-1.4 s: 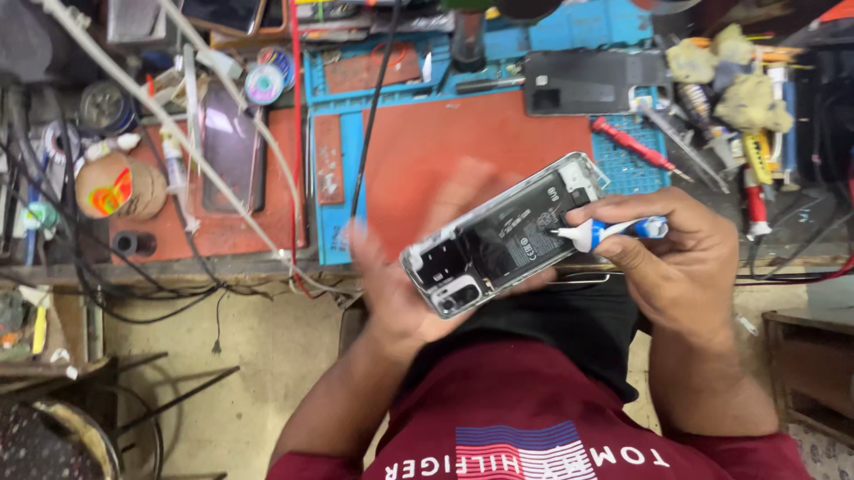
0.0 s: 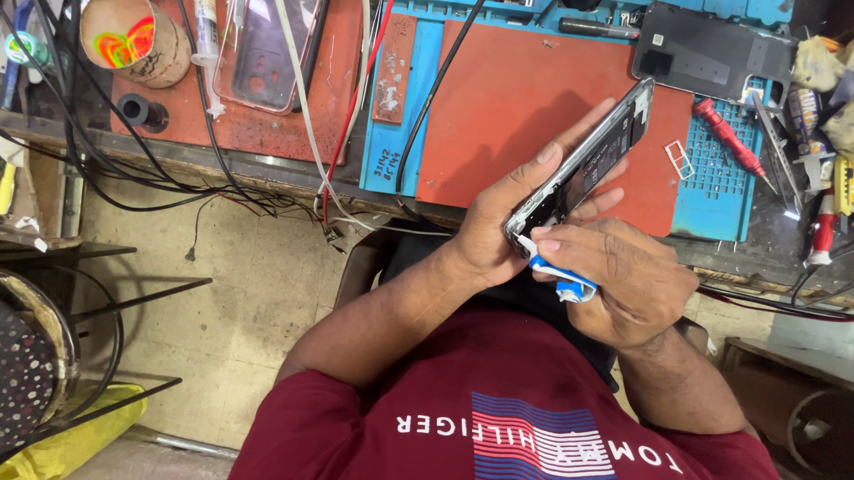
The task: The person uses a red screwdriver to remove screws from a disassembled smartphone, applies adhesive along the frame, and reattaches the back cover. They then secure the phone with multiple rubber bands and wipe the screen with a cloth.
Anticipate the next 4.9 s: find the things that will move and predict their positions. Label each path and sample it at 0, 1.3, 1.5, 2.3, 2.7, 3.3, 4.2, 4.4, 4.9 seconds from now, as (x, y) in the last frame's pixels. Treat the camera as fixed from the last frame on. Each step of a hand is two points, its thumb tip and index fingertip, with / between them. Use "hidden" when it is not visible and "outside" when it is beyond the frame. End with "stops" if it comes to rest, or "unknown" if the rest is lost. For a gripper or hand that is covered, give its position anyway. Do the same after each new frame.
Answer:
smartphone: (582, 164) (580, 168) (581, 172) (574, 186) (571, 187) (565, 175) (556, 158) (559, 159) (560, 153)
blue and white glue tube: (560, 276) (602, 222) (617, 211) (668, 183) (703, 162) (715, 156) (689, 182) (671, 193) (638, 214)
left hand: (548, 146)/(604, 111) (545, 153)/(611, 116) (547, 152)/(614, 118) (535, 157)/(611, 131) (527, 158)/(611, 135) (493, 131)/(599, 113) (442, 112)/(587, 109) (438, 114)/(591, 117) (442, 111)/(594, 118)
right hand: (562, 254)/(549, 237) (614, 204)/(595, 185) (620, 193)/(610, 173) (647, 163)/(660, 147) (679, 143)/(696, 133) (695, 142)/(709, 130) (672, 167)/(687, 152) (654, 179)/(666, 164) (646, 207)/(637, 185)

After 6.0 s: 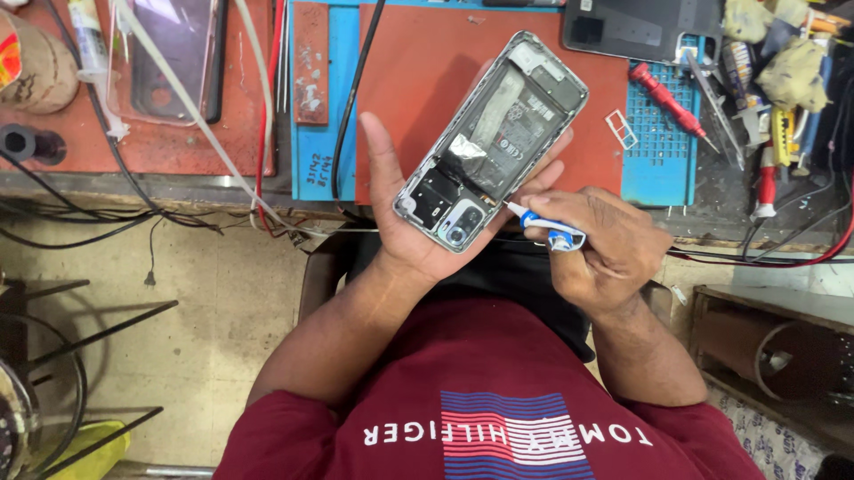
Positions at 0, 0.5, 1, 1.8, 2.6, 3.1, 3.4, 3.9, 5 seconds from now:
smartphone: (490, 141) (481, 139) (483, 136) (494, 142) (489, 159) (488, 151) (501, 148) (494, 133) (485, 128)
blue and white glue tube: (548, 228) (517, 260) (508, 263) (497, 260) (815, 35) outside stops
phone back cover: (640, 24) (640, 24) (640, 24) (640, 24) (640, 24) outside outside (738, 173) (501, 128)
left hand: (360, 123)/(515, 100) (352, 120)/(503, 90) (369, 116)/(486, 69) (408, 125)/(502, 83) (382, 110)/(501, 96) (354, 96)/(490, 99) (394, 111)/(472, 94) (412, 120)/(445, 71) (343, 67)/(453, 66)
right hand: (556, 208)/(541, 193) (521, 240)/(503, 227) (512, 248)/(493, 233) (495, 243)/(481, 224) (809, 58)/outside (577, 19)/outside (673, 5)/outside (793, 221)/outside (529, 189)/(516, 139)

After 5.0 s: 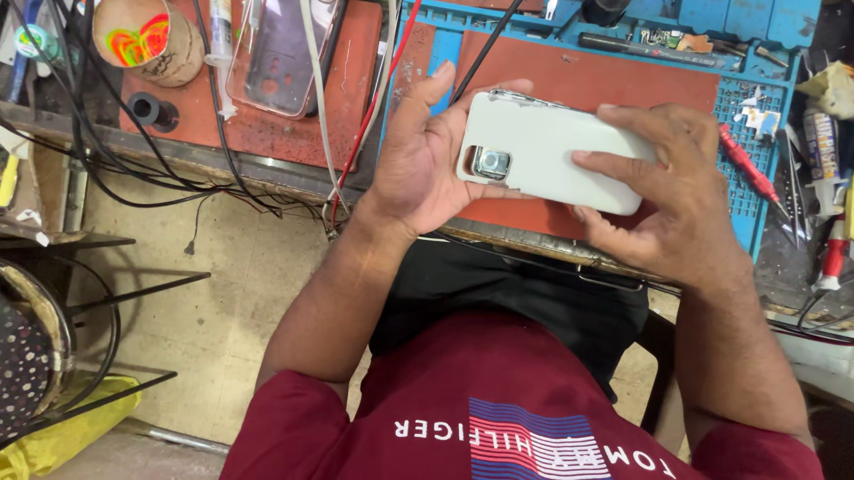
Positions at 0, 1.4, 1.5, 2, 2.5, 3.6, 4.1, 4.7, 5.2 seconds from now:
smartphone: (551, 147) (563, 158) (572, 171) (604, 175) (650, 145) (621, 202) (629, 127) (650, 101) (670, 88)
phone back cover: (555, 153) (550, 163) (552, 178) (566, 185) (585, 154) hidden hidden hidden hidden
left hand: (434, 72)/(529, 87) (519, 145)/(521, 102) (519, 162)/(523, 117) (553, 177)/(577, 125) (617, 128)/(625, 98) (537, 124)/(547, 67) (603, 123)/(616, 77) (666, 131)/(688, 96) (690, 143)/(704, 42)
right hand: (581, 212)/(579, 161) (598, 211)/(636, 132) (638, 202)/(688, 125) (686, 184)/(703, 160) (672, 153)/(699, 114) (648, 184)/(656, 171) (661, 125)/(675, 74) (626, 136)/(628, 120) (613, 131)/(626, 138)

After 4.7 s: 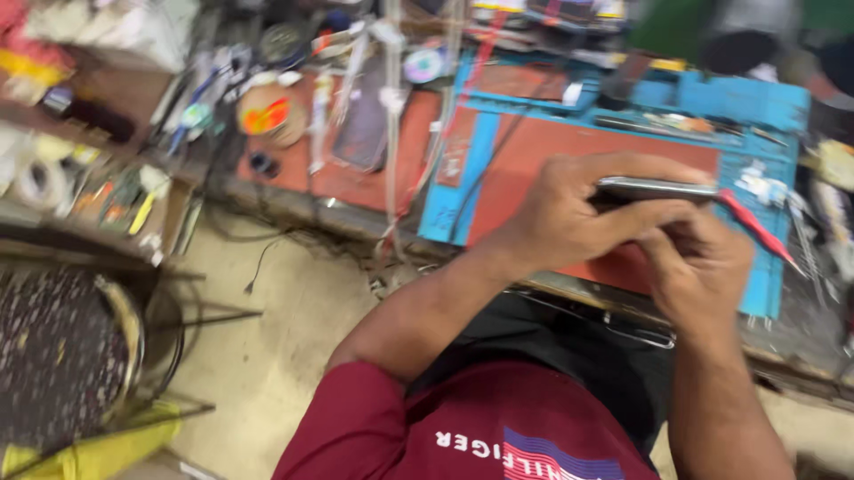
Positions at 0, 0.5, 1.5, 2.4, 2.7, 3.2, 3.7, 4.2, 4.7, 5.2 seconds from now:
smartphone: (654, 195) (666, 186) (654, 198) (747, 237) (725, 236) (696, 218) (612, 220) (598, 232) (612, 257) (606, 268)
bunch of colored rubber bands: (268, 116) (268, 116) (275, 110) (599, 159) (614, 164) stops
green rubber band: hidden hidden hidden hidden (608, 142) (582, 156) (624, 231) (621, 243) (674, 270) (670, 257)
left hand: (663, 215)/(678, 191) (672, 218)/(674, 153) (255, 91)/(261, 85) (600, 144)/(601, 138) (594, 141)/(596, 132) (584, 141)/(575, 137) (629, 223)/(627, 217) (617, 242)/(616, 234) (622, 269)/(622, 262) (627, 258)/(625, 247)
right hand: (639, 222)/(640, 210) (629, 218)/(641, 226) (619, 227)/(630, 231) (709, 261)/(741, 222) (691, 250)/(714, 214) (673, 234)/(688, 205) (642, 254)/(677, 220) (715, 303)/(708, 302) (704, 318)/(699, 255) (634, 280)/(649, 260)

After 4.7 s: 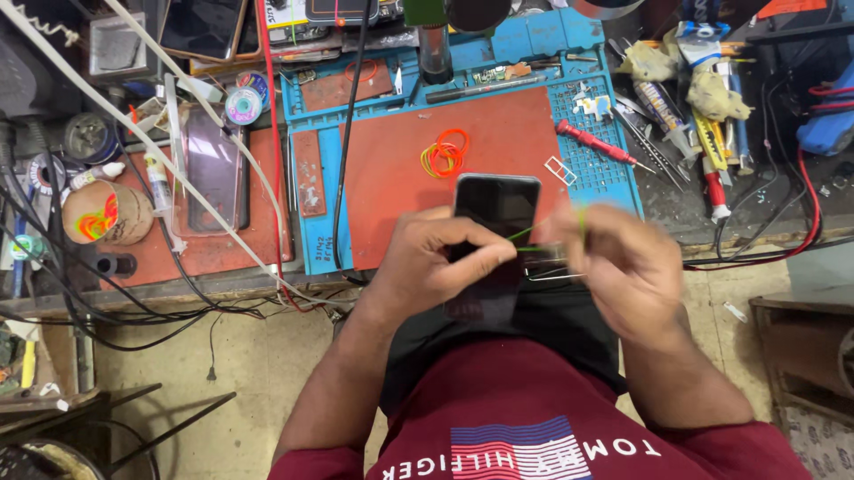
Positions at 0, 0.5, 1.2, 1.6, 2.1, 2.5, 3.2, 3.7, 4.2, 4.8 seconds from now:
smartphone: (490, 244) (493, 253) (411, 225) (473, 230) (513, 269) (448, 226) (412, 228) (464, 242) (494, 256) (480, 268)
green rubber band: (544, 237) (544, 219) (519, 248) (478, 234) (518, 267) (412, 192) (432, 288) (477, 302) (483, 312) hidden
pink rubber band: (470, 185) (470, 185) (470, 185) (470, 185) (470, 185) (470, 185) (478, 195) (519, 231) (565, 218) (539, 244)
left hand: (504, 252)/(501, 246) (500, 243)/(497, 230) (416, 225)/(418, 207) (474, 239)/(472, 219) (486, 288)/(495, 269) (422, 208)/(407, 186) (422, 241)/(378, 173) (482, 263)/(475, 262) (499, 277)/(480, 200) (465, 246)/(466, 225)
right hand: (579, 282)/(560, 214) (527, 249)/(533, 224) (698, 252)/(691, 278) (515, 260)/(533, 215) (527, 298)/(504, 238) (498, 274)/(501, 226) (476, 183)/(488, 176) (539, 223)/(534, 208) (529, 235)/(531, 206) (507, 313)/(514, 219)

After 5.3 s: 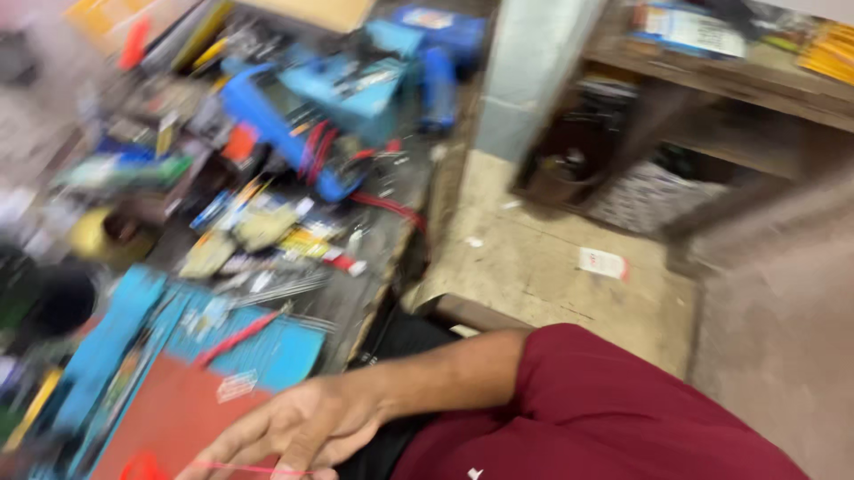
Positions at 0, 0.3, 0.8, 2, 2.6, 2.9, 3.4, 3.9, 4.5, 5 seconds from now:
smartphone: (253, 434) (243, 420) outside outside (232, 439) (271, 394) (168, 459) (264, 399) (221, 451) (194, 443)
green rubber band: hidden hidden hidden outside (291, 472) outside outside (217, 466) (210, 399) (145, 413)
pink rubber band: (254, 468) (218, 450) outside outside (133, 449) (234, 399) (83, 474) (220, 406) outside outside
orange rubber band: hidden hidden hidden (185, 414) (262, 327) (277, 376) (234, 439) (271, 406) outside (215, 462)
orange rubber band: hidden hidden hidden hidden hidden (147, 392) (147, 392) (147, 392) (149, 383) (211, 430)
left hand: (280, 426)/(269, 405) (239, 460)/(220, 442) outside (208, 462)/(136, 458) (239, 446)/(170, 418) (280, 434)/(269, 419) outside/(167, 459) (261, 448)/(239, 424) outside (250, 454)/(151, 464)
right hand: outside (281, 419)/(264, 385) (266, 443)/(253, 428) (204, 400)/(196, 395) (295, 379)/(217, 317) (311, 407)/(238, 366) (386, 372)/(351, 392) (295, 392)/(250, 342) (189, 355)/(175, 349) (231, 387)/(233, 380)

